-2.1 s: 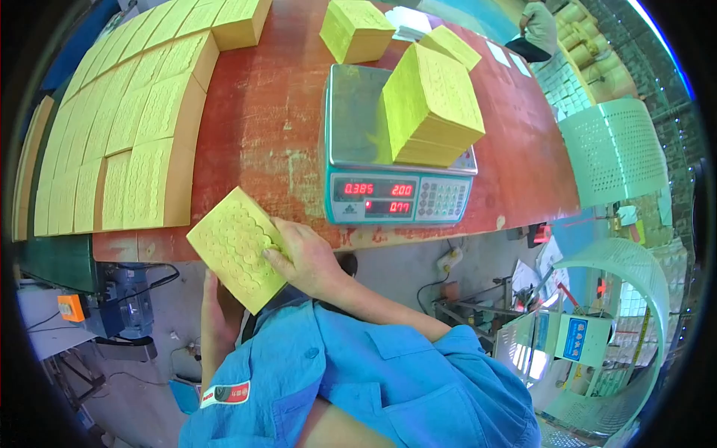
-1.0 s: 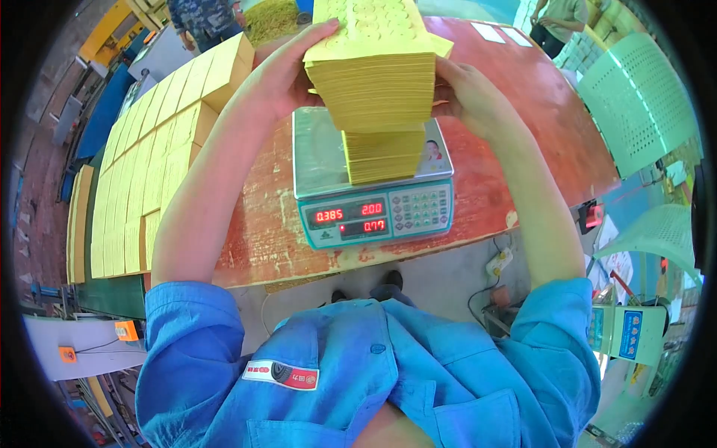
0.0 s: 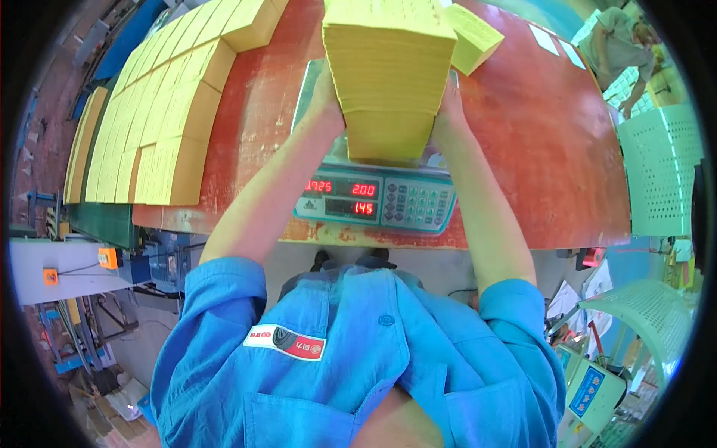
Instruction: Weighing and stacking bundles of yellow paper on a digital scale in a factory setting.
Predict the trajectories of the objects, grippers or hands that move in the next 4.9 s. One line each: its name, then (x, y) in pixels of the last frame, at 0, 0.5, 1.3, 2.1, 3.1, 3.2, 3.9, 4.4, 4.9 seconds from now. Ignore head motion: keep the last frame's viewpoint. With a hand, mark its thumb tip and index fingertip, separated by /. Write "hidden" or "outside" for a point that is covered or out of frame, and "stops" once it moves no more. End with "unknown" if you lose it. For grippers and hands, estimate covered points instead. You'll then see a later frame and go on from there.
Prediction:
thin bundle of yellow paper: hidden hidden hidden (360, 8) (250, 144) stops
small bundle of yellow paper: hidden hidden hidden hidden hidden hidden (348, 21) (352, 17) outside
left hand: (338, 43)/(367, 48) (203, 156)/(221, 149) (332, 17)/(334, 14) (365, 22)/(363, 20) (278, 91)/(285, 70) (300, 66)/(306, 49) (345, 49)/(361, 22) (353, 39)/(357, 19) outside
right hand: (444, 52)/(413, 52) (532, 153)/(532, 144) (512, 190)/(518, 175) (513, 193)/(520, 184) (514, 194)/(520, 177) stops

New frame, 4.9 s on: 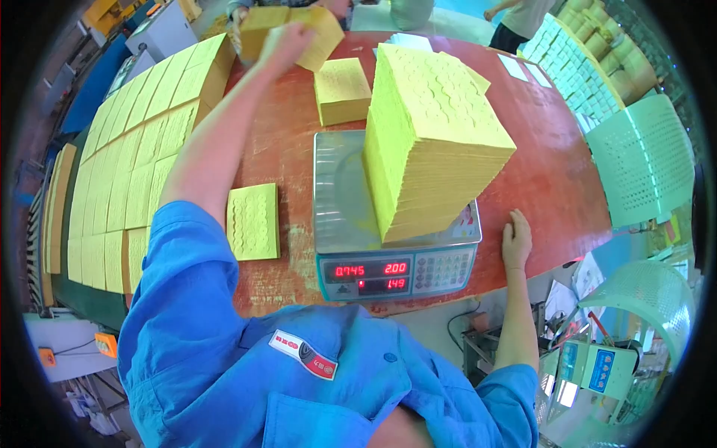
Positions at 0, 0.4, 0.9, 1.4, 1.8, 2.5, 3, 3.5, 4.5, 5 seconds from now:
small bundle of yellow paper: (314, 37) (231, 204) (331, 268) (476, 53) (453, 82) (443, 86) (453, 82) (453, 82) hidden hidden
left hand: (308, 38)/(299, 38) (200, 210)/(190, 223) (256, 333)/(222, 279) (421, 12)/(407, 28) (402, 43)/(390, 67) (383, 52)/(377, 73) (340, 45)/(350, 73) (190, 241)/(206, 241) (200, 256)/(212, 252) (252, 197)/(258, 194)
right hand: (510, 227)/(514, 213) (377, 273)/(342, 267) (376, 279)/(333, 240) (511, 56)/(492, 57) (486, 80)/(470, 79) (474, 79)/(467, 67) (500, 80)/(483, 74) (516, 163)/(508, 153) (509, 193)/(502, 185) (525, 202)/(519, 191)

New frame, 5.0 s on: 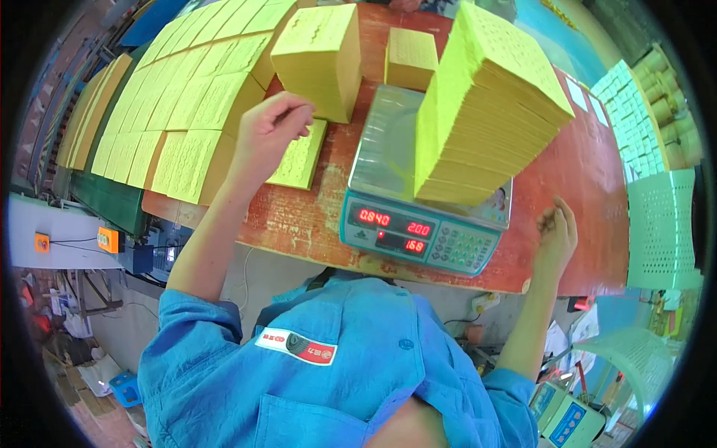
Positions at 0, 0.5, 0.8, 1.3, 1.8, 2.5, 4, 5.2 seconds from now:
small bundle of yellow paper: (411, 48) (411, 48) (414, 45) outside (446, 66) (548, 36) hidden (539, 46)
left hand: (307, 111)/(313, 111) (415, 71)/(416, 59) (416, 65)/(416, 66) outside (356, 164)/(376, 131) outside/(478, 11) (276, 52)/(282, 50) (513, 65)/(519, 51)
right hand: (557, 211)/(554, 199) (545, 270)/(545, 257) (543, 292)/(544, 280) (478, 255)/(467, 233) (507, 114)/(429, 83) (557, 42)/(549, 52) (581, 130)/(568, 125) (550, 127)/(538, 116)

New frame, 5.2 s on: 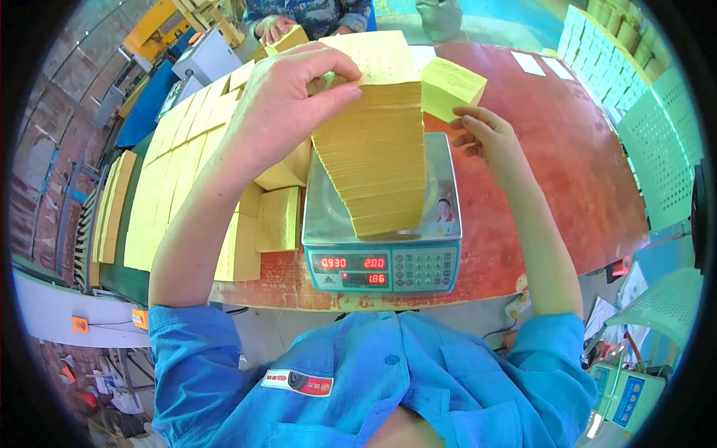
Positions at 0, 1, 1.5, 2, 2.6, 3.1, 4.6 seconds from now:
tall stack of yellow paper: (375, 140) (375, 140) (375, 140) (375, 140) (382, 135) (353, 182) (574, 180)
thin sheaf of yellow paper: hidden (537, 220) (499, 268) (501, 258) stops
left hand: (350, 97)/(355, 79) (489, 234)/(505, 207) unknown
right hand: (468, 119)/(457, 113) (558, 222)/(553, 201) (517, 270)/(516, 253) (516, 265)/(514, 246) (428, 105)/(410, 102) (428, 256)/(413, 246) (600, 192)/(586, 193)

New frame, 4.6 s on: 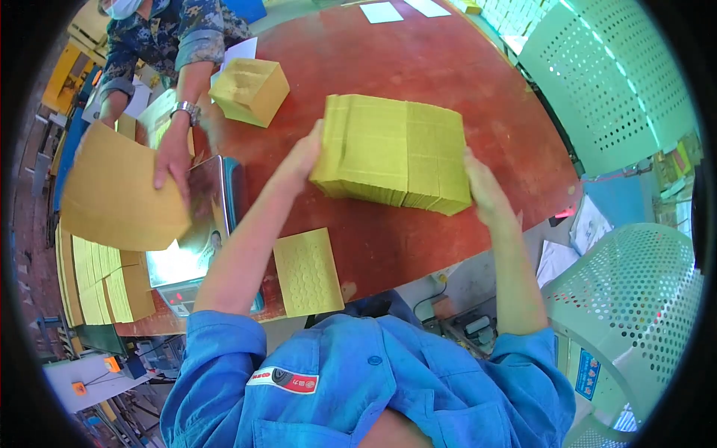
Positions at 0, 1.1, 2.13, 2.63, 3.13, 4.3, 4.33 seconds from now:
tall stack of yellow paper: (392, 153) (403, 141) (399, 164) (401, 140) (422, 88) (502, 73) (504, 69)
left hand: (315, 121)/(333, 134) (340, 132)/(345, 118) (325, 140)/(336, 154) (334, 127)/(340, 111) (386, 56)/(385, 60) (486, 33)/(478, 51) (488, 30)/(479, 47)
right hand: (466, 151)/(452, 154) (450, 181)/(470, 143) (450, 147)/(449, 148) (464, 144)/(448, 141) (474, 109)/(452, 102) (448, 141)/(454, 127) (451, 134)/(458, 120)

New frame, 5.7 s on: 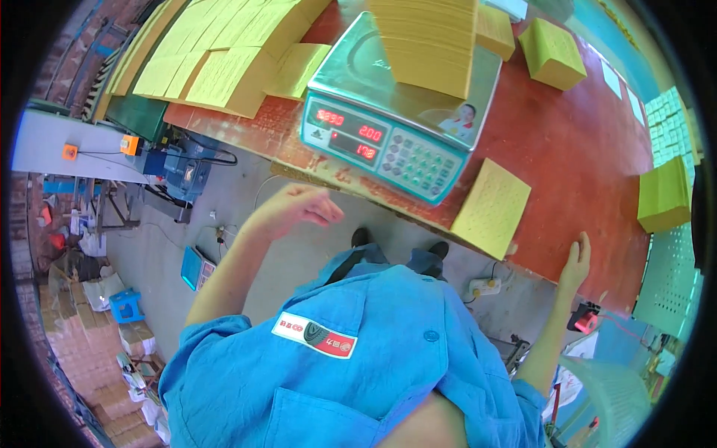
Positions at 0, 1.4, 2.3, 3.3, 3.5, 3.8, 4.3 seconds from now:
thin bundle of yellow paper: (297, 71) (282, 131) (435, 227) (515, 226) (518, 221) (521, 216) (518, 196)
thin sheaf of yellow paper: (491, 208) (491, 208) (504, 244) (557, 270) (557, 266) (564, 259) (564, 220)
left hand: (324, 190)/(328, 210) (257, 149)/(252, 150) (364, 244)/(368, 220) (479, 221)/(481, 212) (484, 217)/(482, 209) (491, 215)/(491, 206) (493, 206)/(487, 175)
right hand: (576, 245)/(583, 234) (411, 256)/(406, 249) (518, 277)/(515, 268) (543, 294)/(541, 287) (544, 292)/(542, 285) (553, 286)/(551, 278) (570, 243)/(567, 237)

